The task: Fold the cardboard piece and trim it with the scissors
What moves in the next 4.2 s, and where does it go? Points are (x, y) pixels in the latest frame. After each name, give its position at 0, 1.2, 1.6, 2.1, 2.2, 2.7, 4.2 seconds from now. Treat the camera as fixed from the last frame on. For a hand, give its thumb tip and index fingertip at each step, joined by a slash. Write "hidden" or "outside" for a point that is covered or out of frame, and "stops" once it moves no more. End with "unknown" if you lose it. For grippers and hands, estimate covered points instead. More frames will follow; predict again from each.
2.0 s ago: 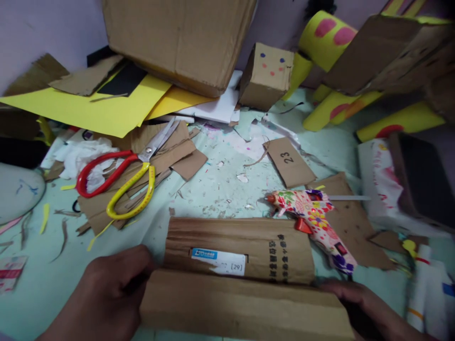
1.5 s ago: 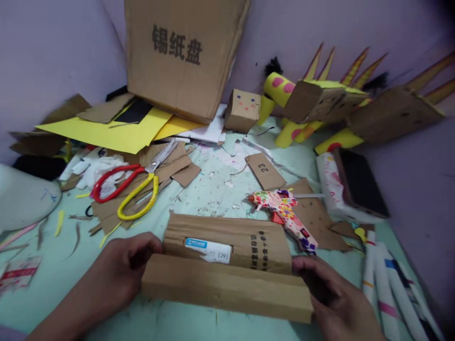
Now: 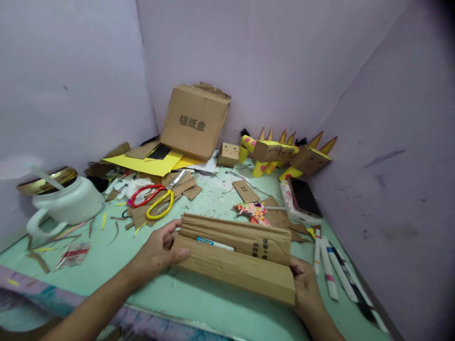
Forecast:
creased cardboard sheet with blue and white label: (235, 254) hidden (233, 225) (228, 221) (228, 217) (220, 201) (219, 231)
left hand: (191, 249)/(190, 224) (182, 249)/(173, 215) (185, 247)/(194, 226) (185, 225)/(185, 227) (183, 215)/(181, 221) (190, 203)/(185, 208) (193, 231)/(173, 243)

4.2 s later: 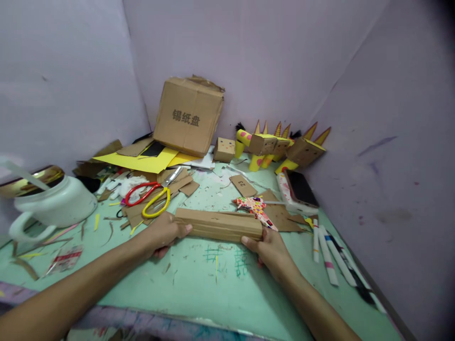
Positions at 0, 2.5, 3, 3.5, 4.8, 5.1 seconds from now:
creased cardboard sheet with blue and white label: (218, 225) (247, 230) (249, 217) (240, 221) (238, 196) (233, 200)
left hand: (192, 227)/(172, 240) (220, 237)/(214, 216) (216, 228)/(205, 205) (212, 218)/(207, 206) (213, 212)/(205, 196) (206, 209)/(201, 197)

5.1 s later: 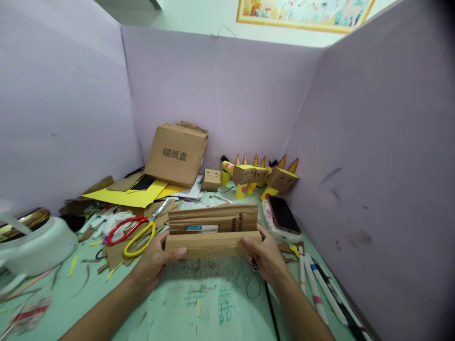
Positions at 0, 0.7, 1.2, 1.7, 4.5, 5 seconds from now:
creased cardboard sheet with blue and white label: (213, 233) (208, 239) (210, 238) (211, 239) (196, 219) (216, 246)
left hand: (186, 244)/(183, 231) (176, 231)/(174, 236) (181, 229)/(177, 240) (182, 233)/(180, 241) unknown
right hand: (243, 233)/(245, 220) (239, 232)/(239, 237) (242, 231)/(240, 241) (244, 229)/(242, 241) (242, 236)/(239, 223) (213, 301)/(235, 233)

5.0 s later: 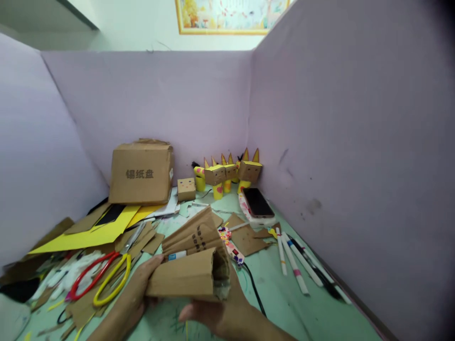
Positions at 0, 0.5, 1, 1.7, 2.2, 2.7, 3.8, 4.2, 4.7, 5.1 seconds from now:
creased cardboard sheet with blue and white label: (191, 260) (195, 259) (186, 251) (180, 255) (178, 261) (179, 266) (195, 247) (193, 249) (187, 251) (187, 252)
left hand: (167, 253)/(166, 266) (170, 253)/(171, 272) (150, 250)/(152, 246) (146, 266)/(135, 279) (132, 270)/(149, 278) (141, 274)/(148, 272) (147, 290)/(150, 264) (150, 286)/(155, 266) (143, 283)/(151, 266) (149, 278)/(158, 262)
right hand: (176, 326)/(199, 242) (190, 292)/(206, 247) (194, 310)/(203, 233) (216, 242)/(221, 224) (223, 246)/(226, 227) (218, 247)/(223, 227) (227, 241)/(233, 223) (223, 243)/(229, 225) (214, 245)/(221, 230) (213, 247)/(219, 233)

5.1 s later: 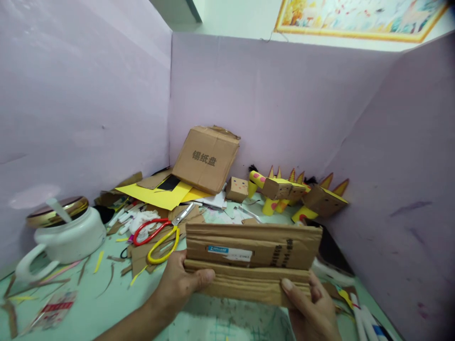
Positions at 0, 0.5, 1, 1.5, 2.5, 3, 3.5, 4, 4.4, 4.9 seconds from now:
creased cardboard sheet with blue and white label: (250, 262) (245, 267) (241, 261) (232, 251) (238, 259) (237, 256) (234, 264) (230, 283) (232, 284) (230, 287)
left hand: (215, 271)/(215, 254) (217, 271)/(217, 260) (216, 254)/(212, 249) (209, 245)/(206, 238) (215, 249)/(206, 243) (205, 238)/(205, 240) unknown
right hand: (285, 276)/(285, 258) (273, 280)/(267, 267) (275, 271)/(265, 264) (301, 257)/(276, 259) (275, 270)/(269, 261) (284, 276)/(285, 244) (255, 310)/(253, 270) (245, 335)/(241, 284) (244, 333)/(244, 285) (243, 319)/(242, 288)

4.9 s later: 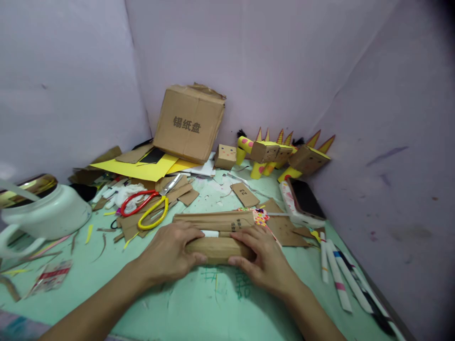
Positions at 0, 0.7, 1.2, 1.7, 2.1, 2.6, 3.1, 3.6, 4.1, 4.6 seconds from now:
creased cardboard sheet with blue and white label: (217, 240) (215, 240) (221, 238) (215, 241) (222, 239) (225, 233) (224, 232) (217, 222) (193, 240) (214, 244)
left hand: (203, 258)/(206, 240) (201, 248)/(203, 238) (197, 246)/(200, 225) (174, 237)/(170, 235) (167, 231)/(162, 222) (192, 234)/(193, 241) (218, 223)/(218, 221) (213, 225)/(211, 219) (195, 225)/(199, 226) (209, 230)/(222, 230)
right hand: (228, 261)/(228, 239) (228, 250)/(227, 234) (274, 222)/(269, 214) (257, 255)/(254, 254) (274, 271)/(271, 275) (289, 216)/(294, 199) (232, 219)/(236, 202) (221, 233)/(227, 208) (267, 206)/(271, 196) (262, 242)/(266, 240)

